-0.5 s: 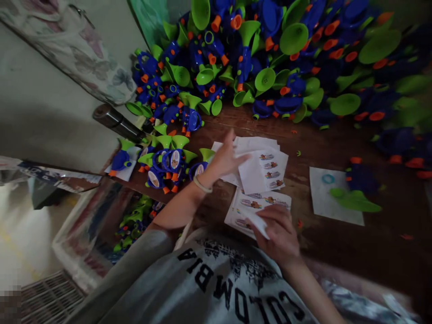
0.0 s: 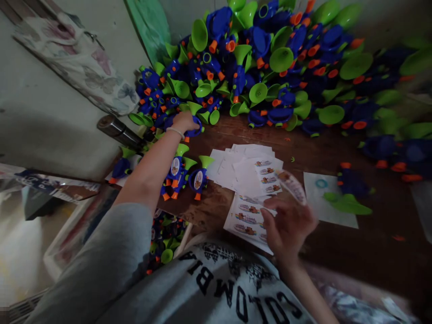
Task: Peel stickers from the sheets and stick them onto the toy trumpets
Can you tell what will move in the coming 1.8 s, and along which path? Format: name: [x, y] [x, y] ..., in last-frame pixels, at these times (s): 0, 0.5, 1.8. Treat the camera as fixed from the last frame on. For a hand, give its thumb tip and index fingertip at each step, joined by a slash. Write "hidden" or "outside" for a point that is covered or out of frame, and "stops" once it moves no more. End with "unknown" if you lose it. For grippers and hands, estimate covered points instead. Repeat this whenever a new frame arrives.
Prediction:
oval printed sticker: [292, 186] [324, 152] [333, 165]
right hand: [261, 210]/[299, 201] [273, 193]/[330, 171] [269, 194]/[333, 186]

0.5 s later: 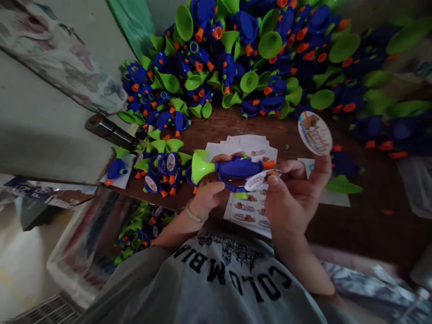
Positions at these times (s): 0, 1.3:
oval printed sticker: [315, 132] [323, 144]
right hand: [268, 177]/[321, 150] [264, 179]/[324, 164]

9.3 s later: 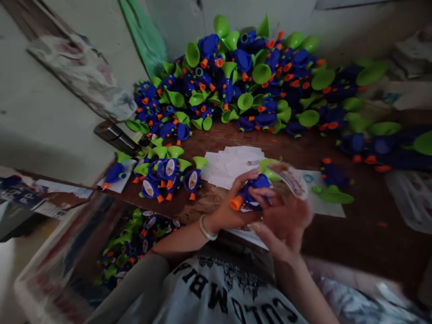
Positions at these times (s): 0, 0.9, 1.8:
left hand: [266, 217]/[259, 176] [257, 217]/[255, 182] [255, 208]/[254, 185]

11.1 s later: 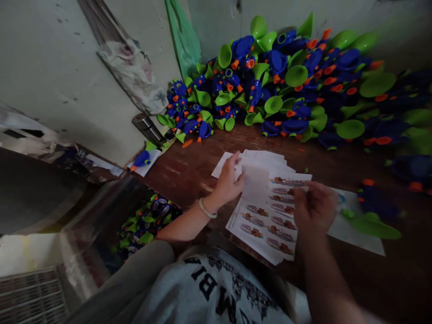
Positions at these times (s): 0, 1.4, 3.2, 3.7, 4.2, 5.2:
partly used sticker sheet: [271, 188] [280, 188] [258, 198] hidden hidden [258, 185]
left hand: [252, 173]/[245, 154] [278, 170]/[295, 158] [277, 170]/[299, 159] unknown
right hand: [292, 188]/[302, 182] [279, 201]/[281, 208] unknown

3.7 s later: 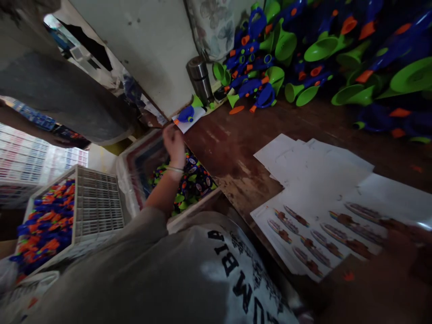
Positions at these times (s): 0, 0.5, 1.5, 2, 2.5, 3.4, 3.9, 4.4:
partly used sticker sheet: hidden hidden outside hidden [408, 191] [418, 148] stops
blue and green toy trumpet: [248, 88] [248, 88] [248, 88] [248, 88] [248, 88] [250, 86] [329, 202] [345, 188]
oval printed sticker: hidden hidden hidden hidden hidden [388, 221] outside outside

